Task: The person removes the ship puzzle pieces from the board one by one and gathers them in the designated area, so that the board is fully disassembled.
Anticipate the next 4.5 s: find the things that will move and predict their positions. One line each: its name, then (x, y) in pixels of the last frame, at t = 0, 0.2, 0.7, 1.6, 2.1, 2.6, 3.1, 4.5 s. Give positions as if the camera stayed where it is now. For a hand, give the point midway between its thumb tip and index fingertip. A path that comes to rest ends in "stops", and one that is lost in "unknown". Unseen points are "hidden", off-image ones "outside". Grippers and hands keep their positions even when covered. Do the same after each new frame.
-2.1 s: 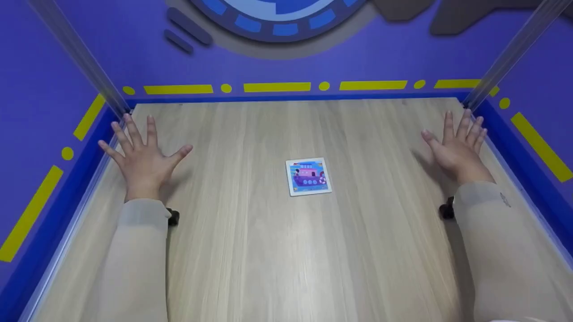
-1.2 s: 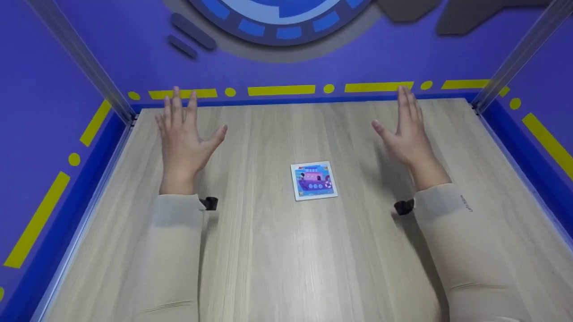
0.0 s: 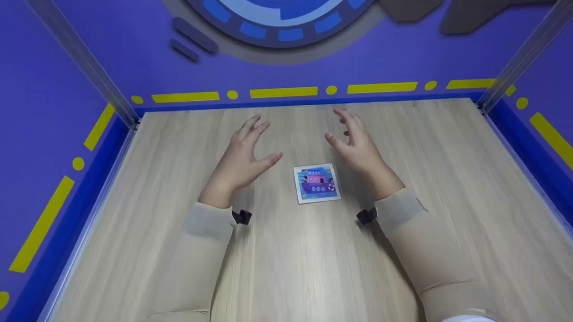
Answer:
left hand: (279, 141) (287, 149) (300, 167) (303, 184) (303, 187) stops
right hand: (332, 125) (328, 130) (319, 146) (311, 165) (307, 175) stops

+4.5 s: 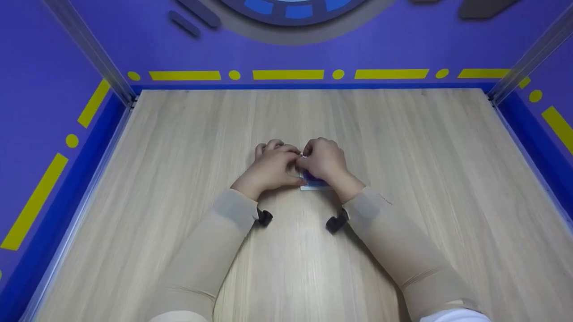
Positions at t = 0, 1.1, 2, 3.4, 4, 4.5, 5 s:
blue, white and black corner puzzle piece: hidden (308, 163) (307, 161) (351, 128) (357, 132) stops
right hand: (306, 162) (310, 165) (312, 159) (357, 125) (365, 130) stops

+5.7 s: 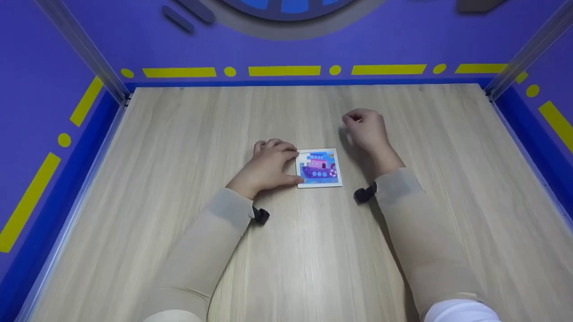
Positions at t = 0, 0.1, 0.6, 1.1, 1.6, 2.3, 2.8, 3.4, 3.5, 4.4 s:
blue ship cabin puzzle piece: (316, 157) (316, 157) (316, 157) (315, 158) (316, 157) (316, 156) (316, 156) (316, 155) (316, 156) (322, 146)
right hand: (348, 122) (339, 123) (317, 156) (314, 162) (314, 163) (315, 163) (317, 160) (319, 159) (319, 160) (325, 150)

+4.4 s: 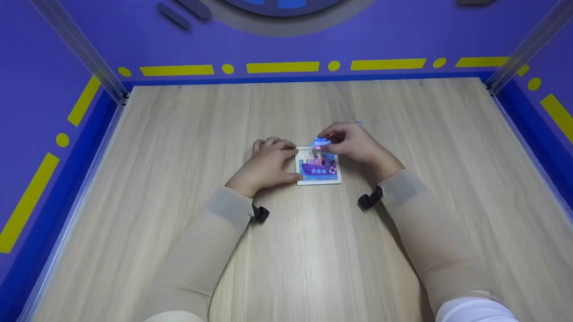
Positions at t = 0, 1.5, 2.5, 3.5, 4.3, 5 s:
blue ship cabin puzzle piece: (321, 143) (375, 115) (374, 124) stops
right hand: (324, 147) (384, 115) (384, 126) (379, 123) (330, 155) (328, 162)

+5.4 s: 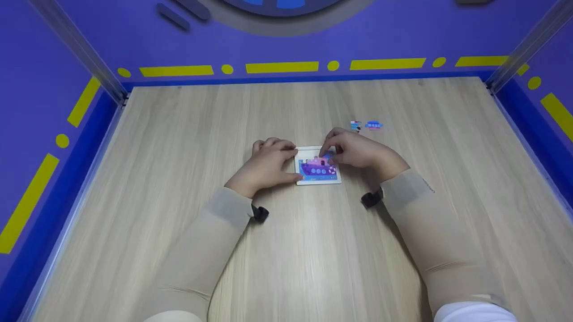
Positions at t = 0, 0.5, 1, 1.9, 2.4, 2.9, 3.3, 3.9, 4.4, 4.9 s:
light blue sky corner puzzle piece: (328, 155) (328, 154) (327, 152) (327, 143) (364, 113) (395, 106) (395, 111) (392, 119) (393, 124) (393, 124)
right hand: (328, 162) (328, 163) (328, 158) (334, 143) (369, 114) (399, 105) (401, 110) (400, 118) (401, 124) (402, 120)

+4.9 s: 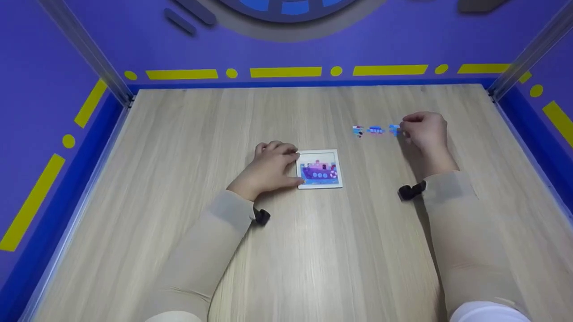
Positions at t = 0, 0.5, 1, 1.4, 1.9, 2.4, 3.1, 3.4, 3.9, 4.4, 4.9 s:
right hand: (404, 125) (380, 122) (351, 134) (330, 149) (318, 168) (318, 175) (317, 175) (317, 176) (317, 175) stops

